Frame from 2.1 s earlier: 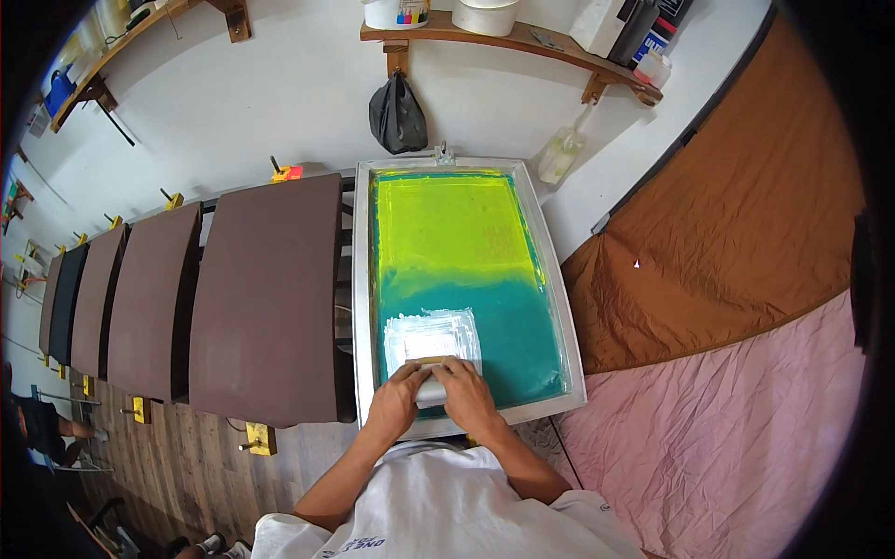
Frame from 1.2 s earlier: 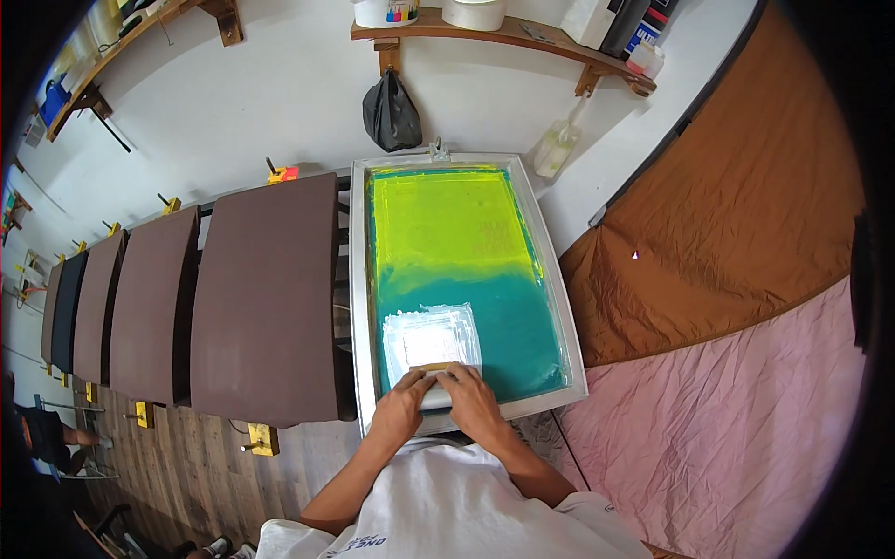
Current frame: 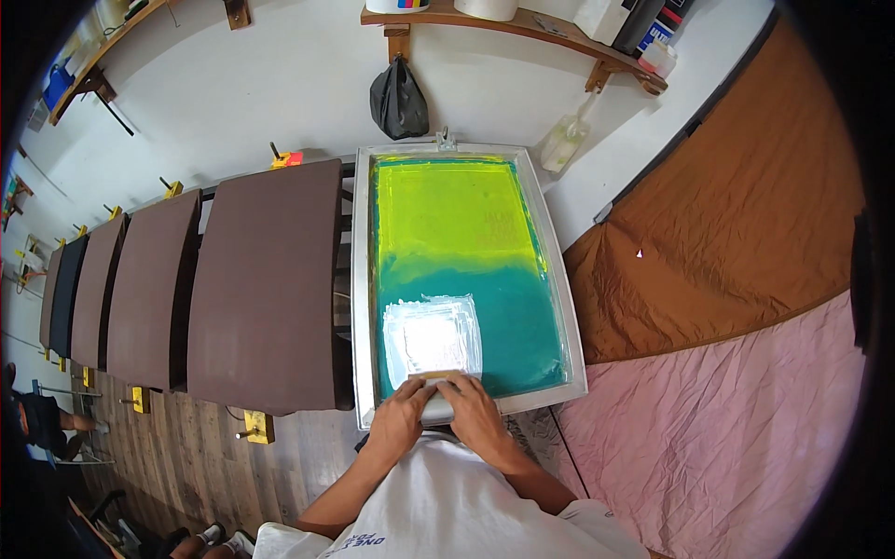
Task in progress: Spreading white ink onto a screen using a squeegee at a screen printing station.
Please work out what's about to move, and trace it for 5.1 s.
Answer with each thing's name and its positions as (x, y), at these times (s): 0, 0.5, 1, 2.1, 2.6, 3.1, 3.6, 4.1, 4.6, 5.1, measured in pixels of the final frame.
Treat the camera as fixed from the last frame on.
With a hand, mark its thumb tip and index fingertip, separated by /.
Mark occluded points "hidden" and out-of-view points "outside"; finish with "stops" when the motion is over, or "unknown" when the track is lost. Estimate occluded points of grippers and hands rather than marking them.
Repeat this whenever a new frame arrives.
small squeegee with metal handle and yellow blade: (436, 397) (428, 310) (441, 388) (446, 381) (413, 322) (435, 380) (433, 374) (433, 327) (445, 393) (436, 383)
left hand: (414, 415)/(432, 387) (407, 322)/(422, 309) (417, 394)/(435, 374) (421, 379)/(437, 370) (388, 333)/(403, 320) (412, 391)/(426, 376) (407, 393)/(430, 367) (408, 339)/(425, 323) (421, 400)/(435, 381) (412, 393)/(428, 371)
right hand: (461, 405)/(442, 384) (454, 321)/(437, 311) (462, 390)/(441, 372) (468, 381)/(458, 366) (435, 329)/(423, 318) (459, 380)/(443, 372) (454, 386)/(440, 368) (456, 333)/(442, 321) (467, 393)/(449, 376) (458, 388)/(442, 369)

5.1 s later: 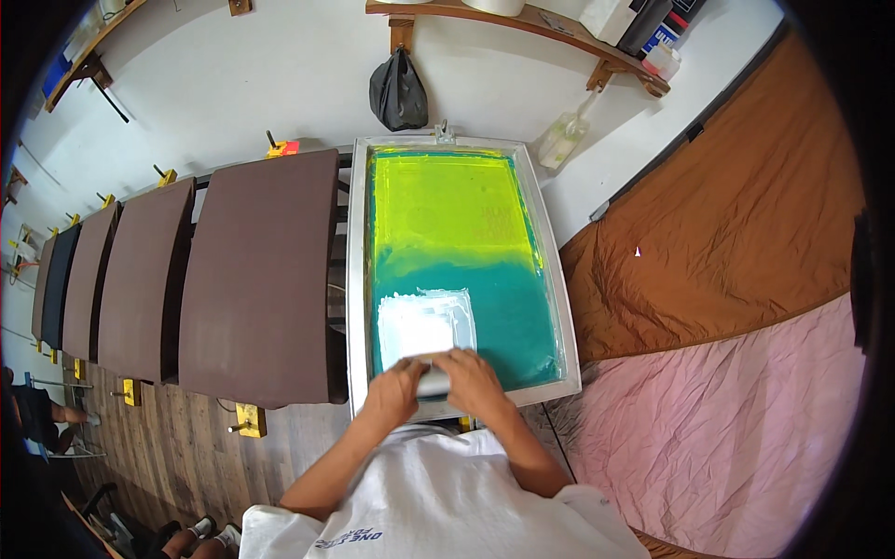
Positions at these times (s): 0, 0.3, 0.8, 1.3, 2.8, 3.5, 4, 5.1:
small squeegee with metal handle and yellow blade: (432, 377) (431, 353) (431, 347) (434, 347) (433, 371) (430, 360) (425, 314) (436, 363)
left hand: (408, 388)/(424, 366) (407, 364)/(418, 349) (406, 356)/(424, 338) (410, 357)/(421, 346) (411, 376)/(426, 358) (409, 376)/(426, 353) (405, 325)/(418, 313) (410, 372)/(421, 359)
right hand: (454, 383)/(438, 364) (455, 358)/(438, 345) (454, 352)/(438, 335) (457, 355)/(442, 344) (454, 372)/(440, 357) (453, 372)/(439, 350) (449, 325)/(434, 310) (459, 370)/(446, 357)

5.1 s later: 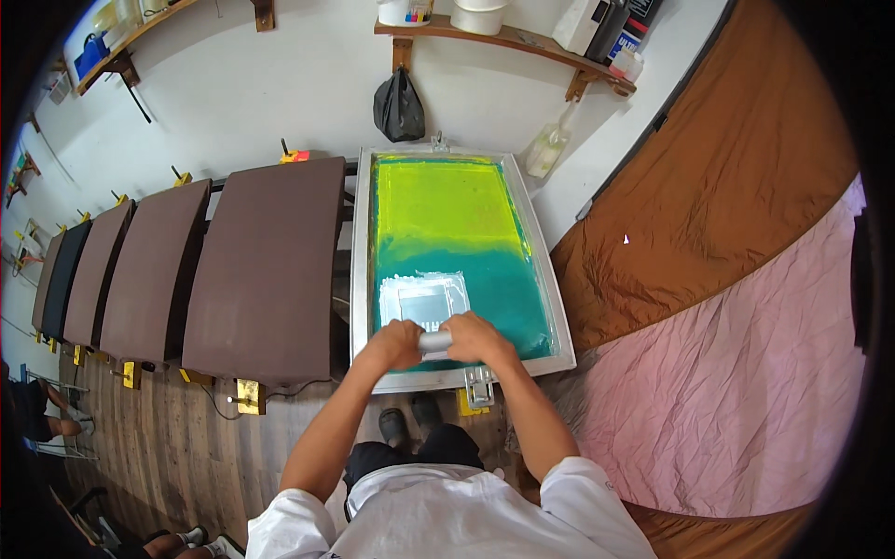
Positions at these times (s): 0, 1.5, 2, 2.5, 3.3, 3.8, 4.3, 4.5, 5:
small squeegee with metal handle and yellow blade: (435, 342) (430, 317) (433, 348) (432, 322) (429, 323) (428, 325) (431, 338) stops
left hand: (410, 350)/(421, 340) (406, 324)/(423, 308) (410, 353)/(427, 336) (409, 331)/(425, 312) (404, 339)/(426, 312) (407, 343)/(427, 318) (407, 352)/(427, 327) (409, 356)/(430, 330) (408, 362)/(428, 333)
right hand: (458, 348)/(445, 338) (451, 321)/(439, 308) (456, 348)/(442, 335) (449, 325)/(435, 306) (450, 333)/(435, 312) (447, 335)/(434, 318) (450, 346)/(435, 326) (450, 346)/(438, 331) (453, 354)/(438, 336)

